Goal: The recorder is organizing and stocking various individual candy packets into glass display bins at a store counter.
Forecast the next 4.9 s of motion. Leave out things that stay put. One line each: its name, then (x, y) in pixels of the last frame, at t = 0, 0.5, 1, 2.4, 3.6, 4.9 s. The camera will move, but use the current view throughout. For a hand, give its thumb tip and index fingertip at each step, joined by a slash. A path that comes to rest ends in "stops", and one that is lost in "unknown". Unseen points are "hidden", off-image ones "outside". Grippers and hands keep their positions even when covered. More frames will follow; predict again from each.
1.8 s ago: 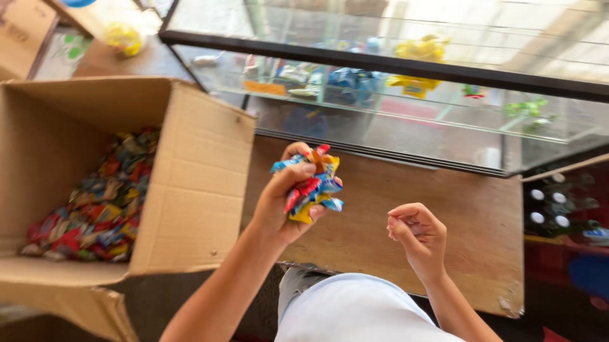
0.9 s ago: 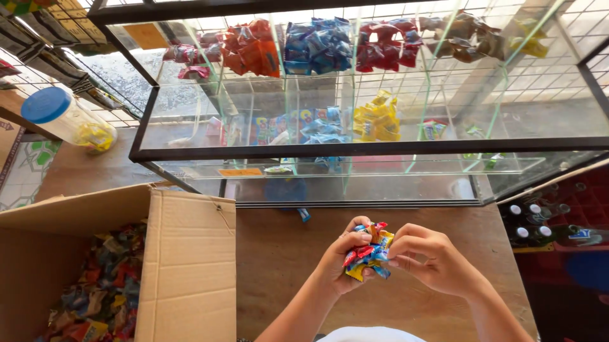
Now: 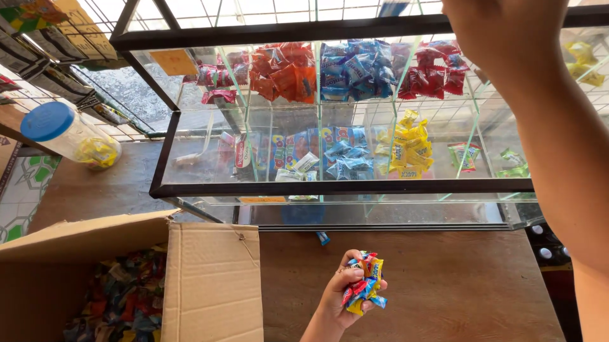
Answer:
handful of assorted candy packets: (364, 282) (337, 283) (302, 280) (341, 262) (371, 272) (358, 254)
blue candy packet: hidden hidden hidden (337, 276) (368, 285) (350, 268)
yellow candy packet: hidden hidden hidden hidden (391, 254) (371, 238)
yellow candy packet: hidden hidden hidden hidden (380, 293) (367, 269)
red candy packet: hidden hidden hidden (319, 274) (348, 280) (332, 264)
left hand: (359, 272)/(358, 257) (329, 276)/(331, 261) (290, 275)/(290, 262) (328, 251)/(331, 240) (366, 257)/(372, 245) (347, 240)/(351, 230)
right hand: outside/(461, 15) (376, 227)/(373, 224) (320, 249)/(314, 236) unknown

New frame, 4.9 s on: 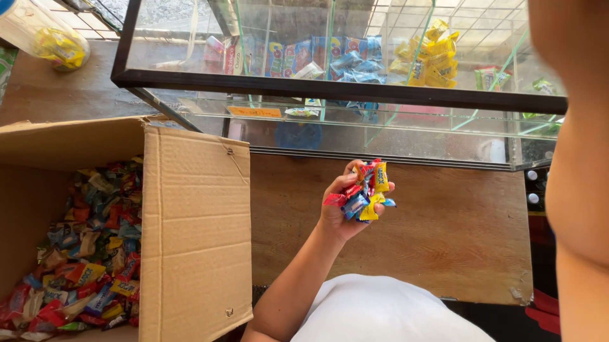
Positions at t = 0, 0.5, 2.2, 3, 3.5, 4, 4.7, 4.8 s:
handful of assorted candy packets: (364, 191) (369, 186) (360, 182) (355, 180) (344, 182) (346, 179) (364, 171) (364, 172)
blue candy packet: (387, 202) hidden (386, 192) (404, 184) hidden hidden hidden hidden
yellow candy packet: (381, 176) (386, 172) (377, 167) (375, 166) (362, 166) (366, 164) (383, 155) (383, 157)
yellow candy packet: (372, 207) hidden (369, 197) (364, 196) (353, 197) (357, 193) (381, 183) (381, 184)
red candy packet: (335, 199) (345, 199) (329, 192) (326, 191) (316, 193) (319, 189) (335, 180) (335, 183)
left hand: (354, 176)/(360, 166) (362, 174)/(366, 162) (348, 166)/(352, 155) (344, 165)/(349, 156) (334, 166)/(337, 157) (337, 164)/(339, 155) (353, 154)/(368, 145) (353, 155)/(365, 147)
right hand: (492, 71)/(488, 50) (364, 224)/(359, 213) (465, 115)/(471, 111) (423, 184)/(422, 178) unknown

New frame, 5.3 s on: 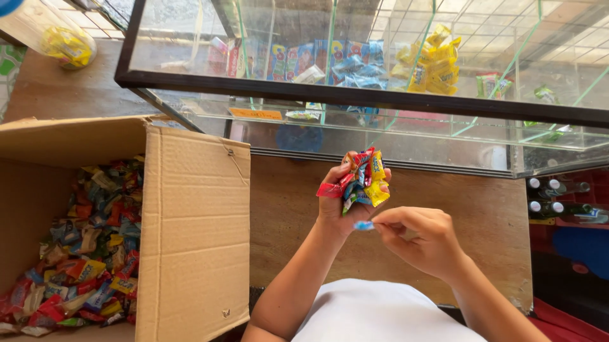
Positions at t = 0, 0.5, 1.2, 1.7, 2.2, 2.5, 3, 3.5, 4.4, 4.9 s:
handful of assorted candy packets: (358, 181) (363, 194) (354, 184) (359, 178) (359, 181) (356, 183) (359, 188) (352, 187) (355, 187) (362, 194)
blue candy packet: (364, 225) outside hidden hidden hidden hidden hidden hidden hidden hidden
blue candy packet: hidden hidden hidden hidden (368, 196) (366, 196) (365, 205) (477, 36) hidden hidden
dark red candy packet: hidden hidden hidden hidden hidden hidden hidden hidden (367, 161) (377, 169)
yellow candy packet: (377, 165) (380, 182) (371, 168) (378, 162) (377, 168) (376, 169) (378, 176) (372, 176) (379, 174) (386, 179)
yellow candy packet: (377, 194) (379, 207) (371, 198) (371, 200) (346, 212) (348, 211) (347, 215) (342, 216) (344, 216) (352, 222)
left hand: (346, 165)/(355, 156) (355, 179)/(364, 169) (344, 167)/(354, 157) (346, 160)/(357, 152) (346, 162)/(350, 158) (344, 162)/(353, 156) (344, 166)/(360, 159) (340, 167)/(356, 162) (344, 166)/(352, 160) (358, 171)/(369, 169)
right hand: (382, 224)/(382, 217) outside (445, 143)/(442, 134) (373, 214)/(378, 196) (357, 227)/(358, 224) (377, 209)/(376, 200) (383, 211)/(378, 207) (500, 74)/(512, 54) (419, 175)/(422, 169) (361, 210)/(361, 206)

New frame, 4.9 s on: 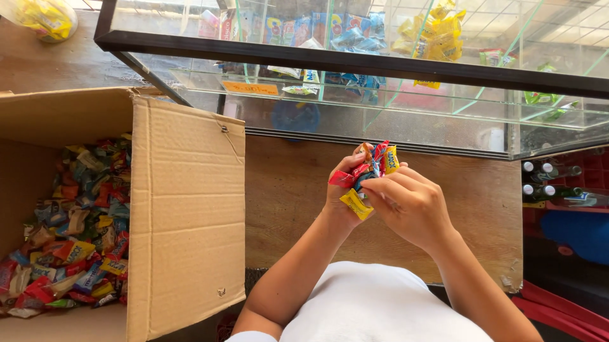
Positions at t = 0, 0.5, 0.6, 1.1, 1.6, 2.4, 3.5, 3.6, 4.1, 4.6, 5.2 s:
handful of assorted candy packets: (365, 175) (370, 170) (370, 170) (350, 184) (344, 184) (355, 200) (356, 201) (356, 200) (368, 198) (391, 161) (396, 159)
blue candy packet: (363, 182) (367, 178) (368, 176) (494, 62) hidden hidden hidden hidden hidden hidden hidden
dark red candy packet: (382, 149) (380, 142) (376, 141) (359, 130) (359, 130) (359, 130) (351, 131) (352, 131) outside hidden hidden
yellow candy packet: (391, 160) (392, 158) (390, 158) (371, 176) (363, 175) (377, 194) (374, 193) (374, 194) (386, 193) (414, 154) (420, 152)
yellow candy packet: (356, 204) (359, 206) (360, 206) (341, 214) (334, 211) (343, 224) (342, 225) (342, 225) (353, 223) (375, 188) (379, 188)
red candy packet: (341, 179) (341, 179) (340, 178) (323, 191) (316, 192) (328, 205) (326, 203) (326, 204) (337, 200) (357, 162) (360, 164)
left hand: (362, 152)/(374, 149) (362, 154)/(372, 150) (361, 153)/(370, 150) (341, 166)/(348, 162) (333, 168)/(340, 164) (348, 182)/(360, 177) (346, 182)/(355, 180) (346, 183)/(355, 180) (359, 177)/(368, 178) (383, 139)/(392, 138) (387, 138)/(398, 136)
right hand: (366, 191)/(366, 186) (368, 191)/(362, 187) (367, 190)/(363, 187) (520, 59)/(529, 58) (541, 14)/(527, 6) (371, 169)/(360, 173) (346, 138)/(352, 131) (348, 137)/(353, 132) (550, 14)/outside unknown

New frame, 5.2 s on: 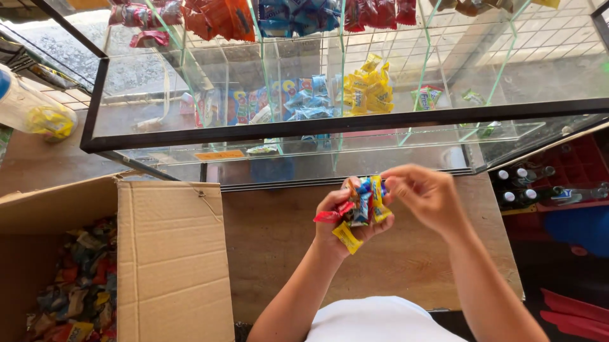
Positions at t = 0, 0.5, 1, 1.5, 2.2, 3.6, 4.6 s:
handful of assorted candy packets: (358, 206) (357, 221) (352, 223) (351, 226) (347, 221) (341, 219) (352, 222)
yellow candy packet: (378, 197) (378, 209) hidden hidden hidden hidden hidden
yellow candy packet: hidden (379, 230) (374, 226) (373, 228) (380, 178) hidden hidden
yellow candy packet: (347, 237) (347, 249) (344, 251) (343, 252) (340, 248) (362, 217) hidden
red candy packet: (326, 217) (329, 230) (323, 233) (324, 233) (321, 229) (318, 229) (340, 232)
left hand: (345, 189)/(355, 186) (347, 205)/(363, 201) (342, 207)/(349, 205) (340, 208)/(351, 205) (337, 206)/(345, 203) (332, 205)/(338, 200) (348, 210)/(356, 207)
right hand: (391, 181)/(386, 173) (383, 199)/(380, 194) (395, 165)/(410, 117) (378, 241)/(373, 226) (394, 198)/(393, 187) (366, 231)/(367, 222) (345, 237)/(341, 229)

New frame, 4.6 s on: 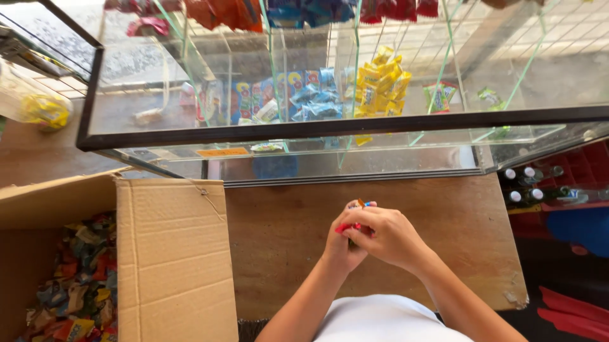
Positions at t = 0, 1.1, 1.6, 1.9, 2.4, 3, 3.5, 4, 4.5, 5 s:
handful of assorted candy packets: (356, 219) (357, 227) (368, 200) (377, 208) (367, 211) (362, 209) (365, 211) (383, 233) (375, 231) (373, 232)
red candy packet: hidden (351, 224) (362, 198) (375, 211) (394, 169) hidden hidden hidden hidden hidden
brown candy packet: (361, 202) (350, 208) (362, 180) (379, 187) (365, 190) (355, 192) (358, 190) (386, 212) (480, 117) hidden
left hand: (353, 206)/(360, 203) (351, 211)/(364, 209) (358, 183)/(375, 179) (371, 190)/(376, 186) (361, 193)/(366, 189) (354, 192)/(366, 192) (353, 191)/(363, 190) (377, 210)/(386, 211) (367, 204)/(376, 211) (364, 202)/(375, 207)
right hand: (350, 233)/(345, 225) outside (441, 185)/(436, 172) (381, 216)/(376, 201) (415, 176)/(416, 170) outside (428, 164)/(425, 158) (394, 219)/(385, 206) (509, 141)/(526, 107) outside

